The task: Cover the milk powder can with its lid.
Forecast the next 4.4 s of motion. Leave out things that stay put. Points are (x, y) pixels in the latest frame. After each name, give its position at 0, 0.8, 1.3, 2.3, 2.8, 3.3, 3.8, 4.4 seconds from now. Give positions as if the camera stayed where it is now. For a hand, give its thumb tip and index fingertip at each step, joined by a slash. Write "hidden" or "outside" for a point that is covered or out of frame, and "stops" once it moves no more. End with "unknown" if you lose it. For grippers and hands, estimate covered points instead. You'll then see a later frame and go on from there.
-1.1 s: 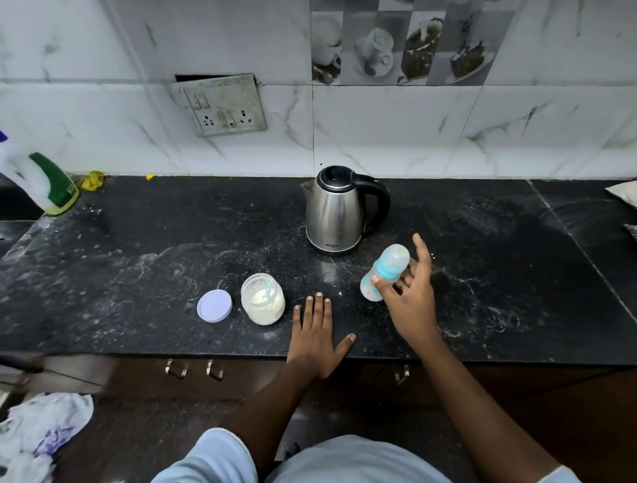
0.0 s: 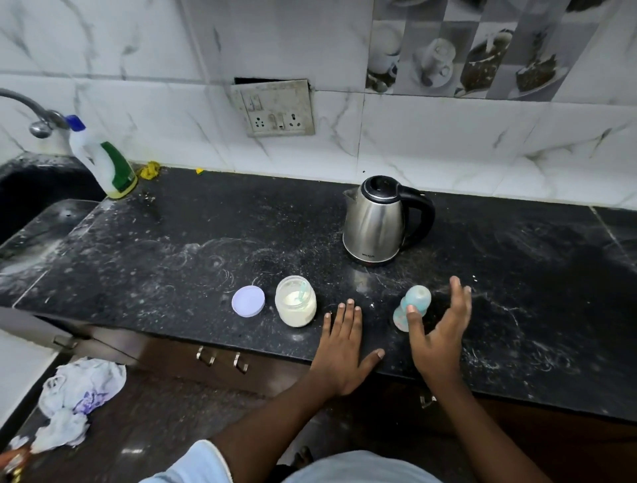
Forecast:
round lavender lid: (248, 301) (246, 299) (263, 268) (294, 292) stops
left hand: (382, 348)/(356, 307) (264, 307)/(242, 272) (277, 281)/(248, 240) (303, 312)/(289, 283) (307, 313)/(289, 280) (305, 314)/(288, 278) stops
right hand: (413, 309)/(454, 281) (316, 301)/(328, 274) (297, 270)/(304, 248) (297, 309)/(280, 268) (285, 312)/(284, 277) (283, 290)/(313, 284) (279, 303)/(292, 269) (289, 310)/(293, 268)

